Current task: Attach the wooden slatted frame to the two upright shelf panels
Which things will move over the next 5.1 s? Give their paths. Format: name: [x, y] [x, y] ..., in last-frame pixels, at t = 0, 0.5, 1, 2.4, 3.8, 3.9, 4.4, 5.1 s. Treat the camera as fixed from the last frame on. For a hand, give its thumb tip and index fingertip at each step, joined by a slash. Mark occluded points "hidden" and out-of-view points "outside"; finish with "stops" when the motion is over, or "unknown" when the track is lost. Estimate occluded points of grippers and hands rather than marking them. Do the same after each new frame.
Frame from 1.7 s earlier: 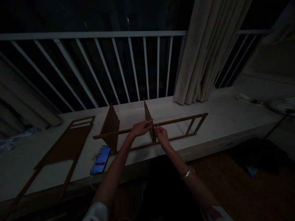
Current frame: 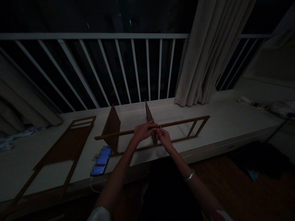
small metal hex key: [160, 128] [161, 134] [163, 142] [158, 131] [155, 131] stops
right hand: [158, 130]/[156, 132] [162, 135]/[161, 133] [161, 142]/[162, 142] [160, 131]/[157, 133] [157, 133]/[155, 133] [155, 134]/[154, 134] [155, 133]/[156, 133] [157, 132]/[155, 133]

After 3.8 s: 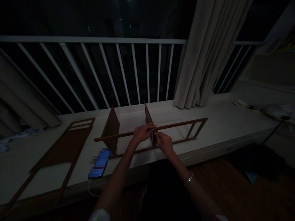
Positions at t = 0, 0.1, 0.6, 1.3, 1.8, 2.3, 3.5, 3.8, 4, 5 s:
right hand: [157, 135]/[155, 134] [155, 136]/[153, 136] [155, 134]/[155, 134] [156, 134]/[154, 135] [156, 134]/[155, 134] [156, 134]/[156, 131] [157, 135]/[155, 133] [157, 135]/[155, 133] [157, 135]/[156, 132] [158, 133]/[157, 128]

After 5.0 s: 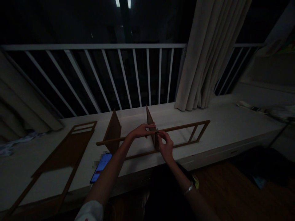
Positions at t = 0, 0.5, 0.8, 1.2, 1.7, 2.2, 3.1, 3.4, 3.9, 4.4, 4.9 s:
small metal hex key: [158, 131] [157, 131] [159, 131] [159, 133] [159, 135] [157, 135] [153, 137] [156, 136] [157, 135] [158, 134] [162, 131]

